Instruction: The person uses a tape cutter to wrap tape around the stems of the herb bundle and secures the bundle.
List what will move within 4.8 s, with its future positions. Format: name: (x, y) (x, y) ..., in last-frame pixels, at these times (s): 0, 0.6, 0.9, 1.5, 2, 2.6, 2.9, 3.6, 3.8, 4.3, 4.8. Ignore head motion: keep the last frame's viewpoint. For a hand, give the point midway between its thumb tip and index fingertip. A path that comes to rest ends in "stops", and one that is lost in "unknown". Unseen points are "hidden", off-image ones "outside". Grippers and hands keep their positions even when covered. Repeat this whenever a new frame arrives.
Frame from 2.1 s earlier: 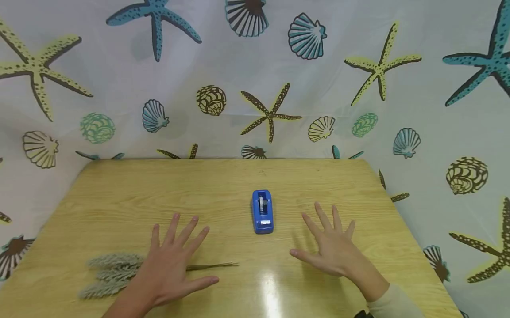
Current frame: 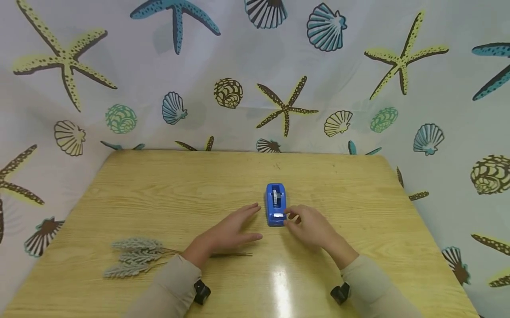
left hand: (248, 213) (256, 198) (260, 196) stops
right hand: (267, 212) (264, 208) (263, 207) (262, 206) (263, 212) (266, 223) (267, 226) (267, 241) (267, 243) (270, 252) (268, 254)

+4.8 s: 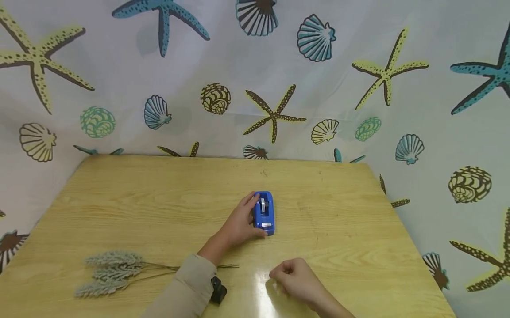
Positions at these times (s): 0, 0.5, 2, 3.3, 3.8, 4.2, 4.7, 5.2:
dried grey-green herb bundle: (121, 270) (121, 270) (116, 268) (185, 255) (200, 255) (203, 255) (203, 253) (199, 262)
left hand: (251, 206) (250, 208) (172, 266) (229, 253) (249, 253) stops
right hand: (256, 264) (256, 264) (260, 261) (258, 258) (258, 259) (257, 260) (260, 250) (259, 251)

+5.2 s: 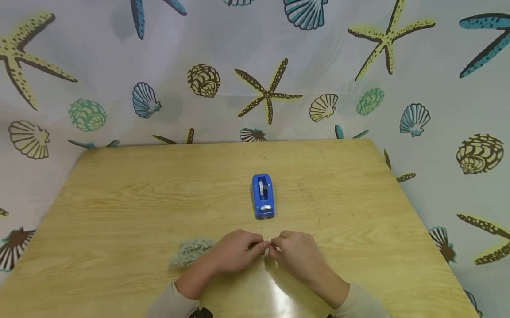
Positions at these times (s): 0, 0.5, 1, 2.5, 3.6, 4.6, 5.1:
dried grey-green herb bundle: (197, 251) (200, 239) (203, 234) (200, 245) (201, 241) (200, 245) (200, 231)
left hand: (252, 240) (254, 237) (254, 237) (252, 233) (248, 232) (249, 231) (247, 227)

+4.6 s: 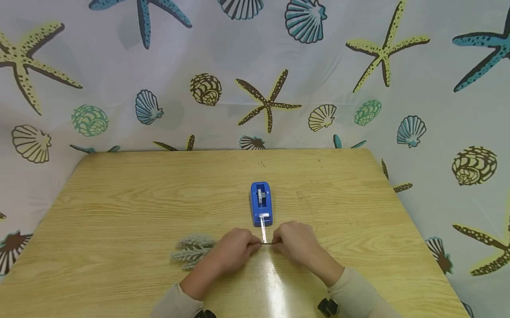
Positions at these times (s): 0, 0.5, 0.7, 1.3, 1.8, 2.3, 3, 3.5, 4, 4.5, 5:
dried grey-green herb bundle: (198, 251) (198, 237) (199, 234) (199, 244) (195, 247) (198, 240) (199, 239) (199, 243) (200, 228) (199, 242) (199, 231)
left hand: (247, 238) (246, 233) (246, 233) (246, 232) (244, 232) (244, 231) (246, 229) (246, 228) (245, 226) stops
right hand: (257, 238) (256, 236) (254, 236) (256, 232) (255, 232) (254, 231) (254, 229) (256, 228) (250, 229) (253, 226) (253, 225)

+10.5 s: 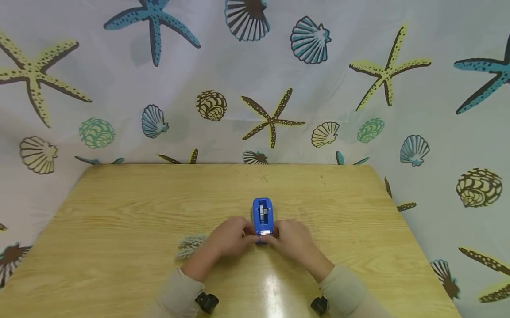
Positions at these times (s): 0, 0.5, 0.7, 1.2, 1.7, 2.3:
dried grey-green herb bundle: (194, 246) (222, 247) (191, 240) (198, 242) (191, 259) (192, 268)
left hand: (243, 226) (249, 203) (249, 203) (240, 224) (239, 245) (240, 256)
right hand: (254, 231) (254, 233) (254, 234) (254, 240) (254, 243) (260, 255)

